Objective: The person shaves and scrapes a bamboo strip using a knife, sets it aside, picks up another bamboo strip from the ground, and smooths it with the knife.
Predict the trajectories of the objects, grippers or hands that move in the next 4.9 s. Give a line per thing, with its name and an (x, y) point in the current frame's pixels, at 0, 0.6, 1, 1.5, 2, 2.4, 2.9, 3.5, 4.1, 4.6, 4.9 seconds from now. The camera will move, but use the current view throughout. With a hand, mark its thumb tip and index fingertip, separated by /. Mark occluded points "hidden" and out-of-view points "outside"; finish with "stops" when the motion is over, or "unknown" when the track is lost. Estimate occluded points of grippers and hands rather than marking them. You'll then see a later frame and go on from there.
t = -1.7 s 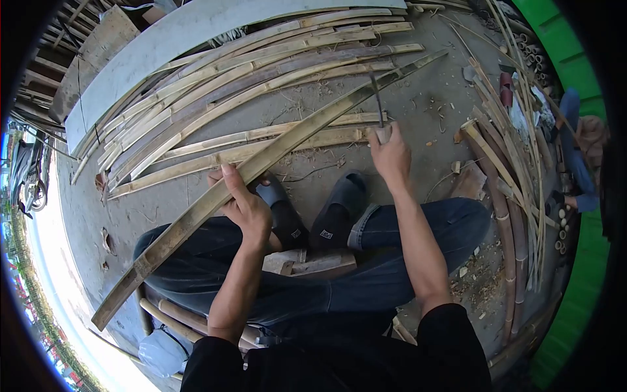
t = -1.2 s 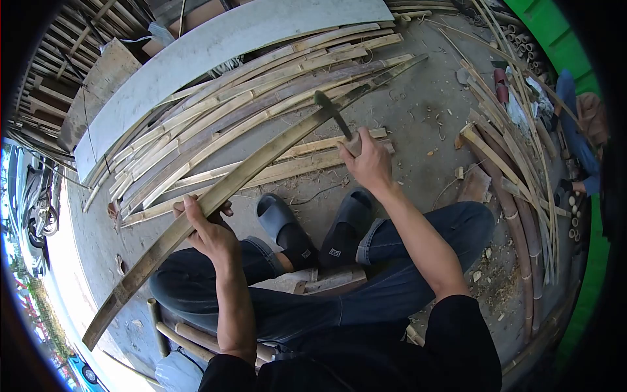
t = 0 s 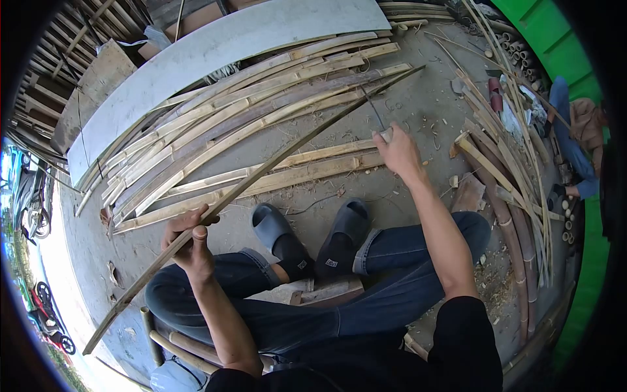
curved knife with wooden handle: (379, 120) (392, 120) (331, 176) (342, 144) (332, 136) (327, 156) (321, 139) (353, 122) (338, 132) (304, 144) (281, 163)
long bamboo strip with dark patches: (255, 176) (243, 177) (239, 174) (234, 200) (231, 205) (230, 206) (242, 189) (232, 175) (229, 176) (218, 172) (216, 189)
left hand: (200, 231)/(195, 217) (159, 248)/(167, 227) (119, 243)/(141, 256) (113, 267)/(124, 284) (112, 269)/(123, 288) (114, 269)/(125, 288) (118, 263)/(123, 277) (90, 265)/(97, 285) (72, 272)/(64, 245) (63, 248)/(81, 260) (82, 253)/(92, 268)
right hand: (377, 135)/(394, 125) (393, 139)/(404, 136) (332, 197)/(347, 190) (341, 163)/(358, 153) (330, 153)/(346, 144) (323, 176)/(340, 161) (318, 159)/(332, 156) (354, 137)/(367, 132) (328, 151)/(341, 152) (301, 167)/(314, 162) (288, 185)/(304, 171)

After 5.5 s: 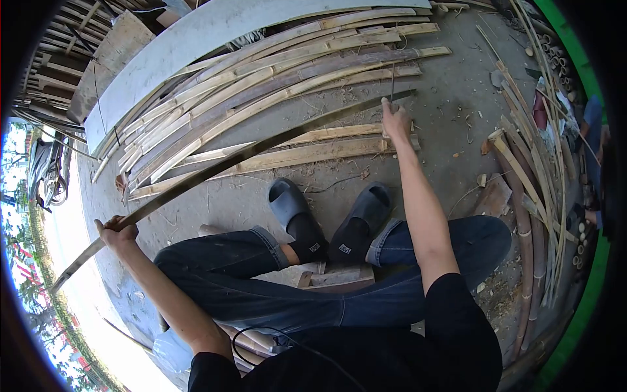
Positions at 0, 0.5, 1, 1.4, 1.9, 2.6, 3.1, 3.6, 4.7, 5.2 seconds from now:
curved knife with wooden handle: (392, 93) (273, 164) (321, 121) (396, 105) (376, 117) (344, 135) (366, 123) (326, 152) (366, 121) (367, 113)
long bamboo strip with dark patches: (235, 159) (230, 154) (227, 151) (225, 171) (230, 170) (230, 175) (232, 177) (238, 176) (243, 181) (243, 189)
left hand: (94, 222)/(106, 226) (86, 237)/(101, 232) (104, 231)/(117, 220) (97, 251)/(110, 241) (102, 248)/(114, 241) (98, 259)/(112, 251) (99, 256)/(111, 252) (100, 253)/(106, 254) (142, 251)/(140, 249) (135, 266)/(137, 265)
right hand: (385, 100)/(395, 107) (281, 182)/(297, 172) (320, 137)/(336, 133) (381, 125)/(394, 120) (374, 141)/(389, 127) (344, 161)/(357, 149) (362, 147)/(374, 139) (339, 173)/(347, 155) (375, 144)/(382, 134) (372, 137)/(378, 126)

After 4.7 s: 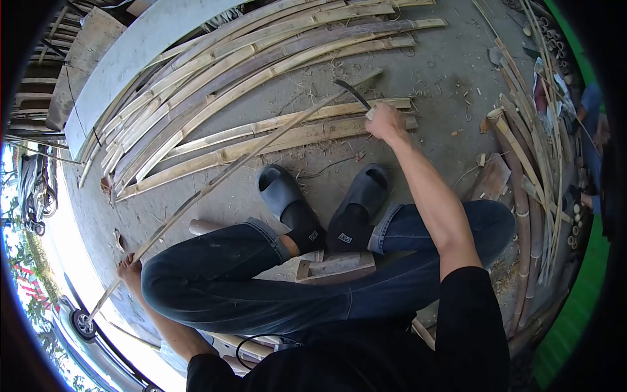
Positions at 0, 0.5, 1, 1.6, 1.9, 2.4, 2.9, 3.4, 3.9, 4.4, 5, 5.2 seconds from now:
curved knife with wooden handle: (361, 99) (362, 91) (393, 90) (383, 89) (366, 90) (365, 112) (348, 97) (303, 172) (375, 100) (352, 110) (354, 112) (229, 177)
long bamboo strip with dark patches: (230, 171) (231, 177) (224, 198) (222, 200) (194, 180) (144, 147) (157, 166) (154, 171) (151, 176) (153, 178) (149, 185) (136, 187)
left hand: (134, 259)/(132, 258) (131, 274)/(132, 272) (120, 294)/(121, 292) (121, 309)/(124, 308) (83, 297)/(85, 286) unknown
right hand: (371, 125)/(378, 113) (368, 117)/(373, 104) (395, 113)/(403, 103) (387, 113)/(396, 106) (368, 113)/(381, 104) (363, 135)/(374, 128) (349, 132)/(358, 129) (335, 188)/(341, 167) (375, 94)/(371, 102) (345, 111)/(340, 122) (345, 106)/(337, 119) (235, 185)/(234, 195)

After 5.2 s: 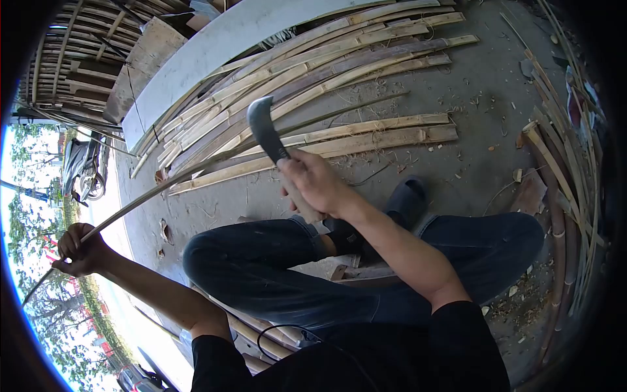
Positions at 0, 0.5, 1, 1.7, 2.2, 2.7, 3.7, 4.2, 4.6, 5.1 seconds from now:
curved knife with wooden handle: (279, 157) (259, 168) (401, 128) (420, 133) (403, 134) (382, 135) (391, 130) (404, 131) (411, 131) (406, 128)
long bamboo strip with dark patches: (196, 168) (190, 170) (207, 152) (147, 133) (130, 305) (153, 388) hidden hidden hidden hidden
left hand: (53, 263)/(67, 257) (52, 267)/(66, 261) (66, 236)/(78, 227) (92, 162)/(102, 146) unknown
right hand: (283, 163)/(281, 173) (258, 178)/(260, 184) (397, 124)/(401, 134) (417, 125)/(413, 131) unknown

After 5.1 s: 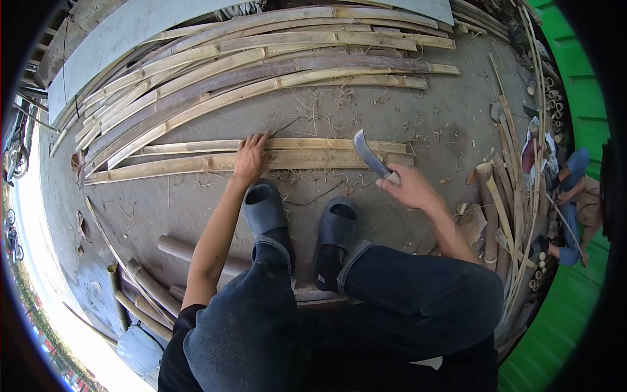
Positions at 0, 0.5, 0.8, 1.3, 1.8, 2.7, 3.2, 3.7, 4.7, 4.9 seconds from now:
curved knife with wooden handle: (376, 164) (404, 196) (450, 222) hidden (516, 112) (507, 79) (525, 91) (562, 88) (457, 119) (387, 46)
long yellow-green bamboo strip: (274, 144) (247, 154) (211, 50) hidden (208, 32) (325, 116) (333, 121) (396, 107) (65, 29) (44, 182)
left hand: (274, 156)/(271, 133) (238, 153)/(235, 148) (157, 89)/(160, 82) outside (207, 48)/(200, 50) (410, 87)/(387, 76) (203, 29)/(195, 34) (334, 171)/(312, 136) unknown
right hand: (381, 183)/(390, 177) (400, 210)/(401, 202) (448, 237)/(454, 225) unknown

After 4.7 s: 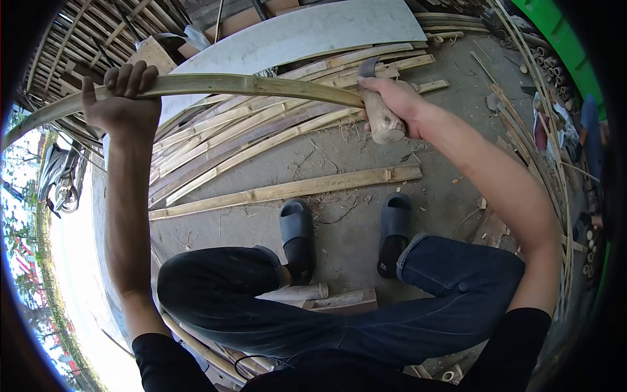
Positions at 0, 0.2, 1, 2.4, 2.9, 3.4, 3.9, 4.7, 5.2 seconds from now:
curved knife with wooden handle: (375, 98) (319, 77) (281, 160) (290, 176) (317, 168) (281, 168) (319, 164) (276, 175) (277, 174)
long yellow-green bamboo strip: (201, 83) (175, 126) (203, 140) (199, 138) (186, 165) (182, 153) (201, 163) (191, 170) (179, 174)
left hand: (94, 76)/(111, 85) (55, 121)/(78, 137) (81, 118)/(110, 147) (97, 105)/(109, 142) (91, 141)/(107, 177) (101, 127)/(108, 156) (96, 144)/(112, 177) (93, 155)/(106, 185) (83, 157)/(92, 189)
right hand: (362, 86)/(362, 94) (332, 105)/(343, 82) (294, 187)/(302, 177) (302, 202)/(308, 186) (327, 195)/(335, 181) (298, 197)/(306, 175) (329, 191)/(336, 176) (300, 202)/(305, 186) (293, 196)/(297, 181)

